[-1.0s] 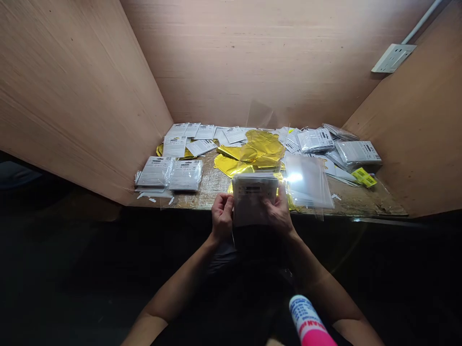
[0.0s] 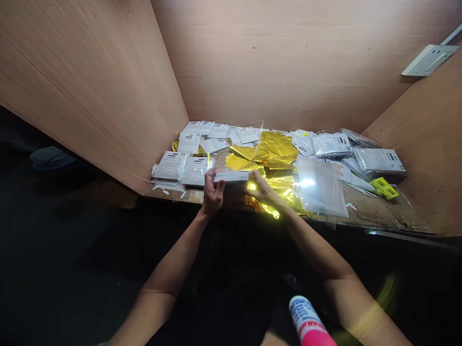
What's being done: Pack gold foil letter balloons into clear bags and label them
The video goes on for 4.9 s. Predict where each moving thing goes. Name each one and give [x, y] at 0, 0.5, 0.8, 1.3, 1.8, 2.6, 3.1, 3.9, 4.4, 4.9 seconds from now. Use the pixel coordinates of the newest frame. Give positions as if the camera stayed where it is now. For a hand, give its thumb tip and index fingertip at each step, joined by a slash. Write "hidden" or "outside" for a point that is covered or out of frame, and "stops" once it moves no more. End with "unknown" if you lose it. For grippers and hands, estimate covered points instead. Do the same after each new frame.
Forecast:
bagged stack of white balloon packets: [232, 185] [231, 189] [231, 189] [233, 189] [242, 175] [242, 170] [244, 169] [243, 181] [240, 186] [240, 188]
left hand: [223, 181]/[217, 168] [219, 190]/[215, 175] [221, 195]/[221, 185] [221, 198]/[218, 194] [240, 173]/[237, 160] [247, 183]/[248, 167] [247, 183]/[248, 167] [241, 197]/[248, 181] [226, 218]/[232, 210] [227, 190]/[223, 201]
right hand: [240, 189]/[242, 175] [242, 188]/[248, 181] [243, 193]/[243, 189] [238, 196]/[241, 194] [246, 183]/[251, 177] [243, 202]/[244, 206] [246, 205]/[244, 210] [318, 228]/[319, 240] [265, 223]/[254, 216] [251, 189]/[253, 196]

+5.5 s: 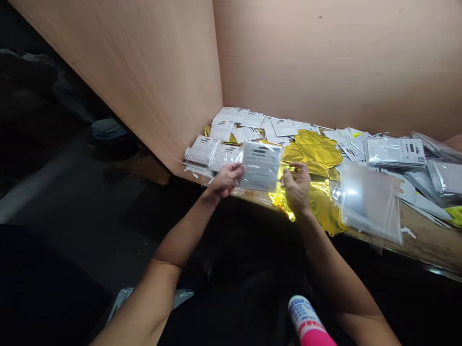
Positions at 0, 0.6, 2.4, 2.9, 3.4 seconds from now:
bagged stack of white balloon packets: [260, 167] [205, 137] stops
bunch of white balloon packets: [253, 120] [253, 120] [245, 99] [256, 82] [272, 58]
left hand: [245, 162]/[243, 166] [225, 148]/[211, 132] unknown
right hand: [284, 169]/[287, 165] [287, 188]/[293, 177] [249, 97]/[251, 94] unknown

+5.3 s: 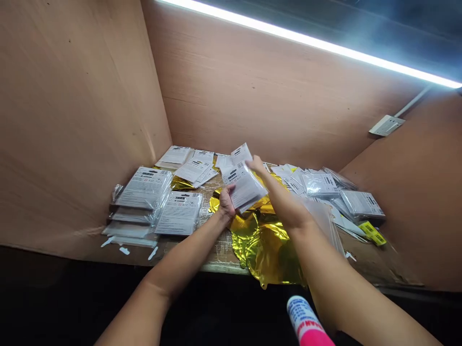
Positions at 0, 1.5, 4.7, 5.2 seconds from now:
bunch of white balloon packets: [244, 185] [282, 210] [254, 193] [240, 181]
gold letter I balloon packet: hidden hidden [287, 186] [278, 161]
left hand: [235, 185]/[235, 181] [276, 228]/[272, 207] [247, 190]/[250, 188] [233, 178]/[239, 178]

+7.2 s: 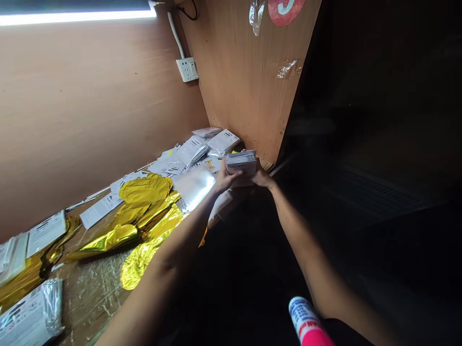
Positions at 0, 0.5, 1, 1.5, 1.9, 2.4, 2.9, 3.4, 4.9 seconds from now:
bunch of white balloon packets: [241, 166] [241, 166] [235, 166] [234, 163] [244, 169] [249, 171] [262, 219] [227, 251] [193, 248]
clear plastic bag: hidden hidden hidden hidden hidden [198, 191] [196, 195] [194, 200] [186, 257]
left hand: [242, 174]/[233, 158] [234, 158]/[227, 149] [237, 166]/[234, 161] [227, 163]/[225, 166] [239, 169]/[233, 162] [247, 172]/[240, 168] unknown

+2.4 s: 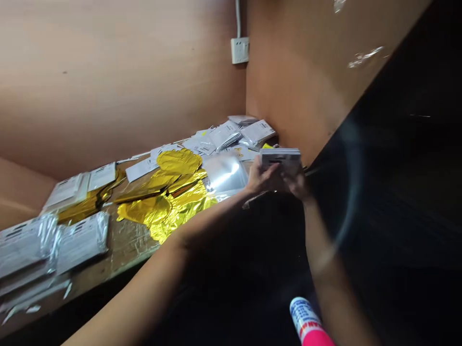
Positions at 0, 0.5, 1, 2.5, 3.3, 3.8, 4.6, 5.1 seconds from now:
bunch of white balloon packets: [280, 166] [280, 217] [242, 235] [212, 222] [173, 215] [168, 220] [167, 200] [185, 191]
clear plastic bag: [225, 173] [223, 176] [221, 180] [207, 228] [168, 221] [160, 227] [163, 206] [180, 198]
right hand: [275, 175]/[276, 166] [282, 218]/[284, 212] [248, 228]/[247, 219] [212, 219]/[225, 206] [185, 216]/[191, 208] [181, 218]/[182, 211] [174, 209]/[183, 199] [198, 218]/[194, 218]

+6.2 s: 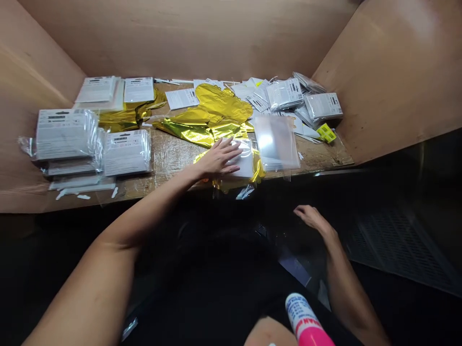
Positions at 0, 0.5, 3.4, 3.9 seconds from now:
bunch of white balloon packets: [238, 158] [235, 161] [118, 142] [118, 142]
clear plastic bag: [238, 161] [235, 163] [121, 144] [121, 144]
left hand: [237, 166]/[243, 151] [221, 193]/[230, 188] [208, 114]/[209, 118] unknown
right hand: [296, 199]/[299, 210] [252, 189]/[246, 187] [141, 71]/[154, 80] [94, 92]/[99, 89]

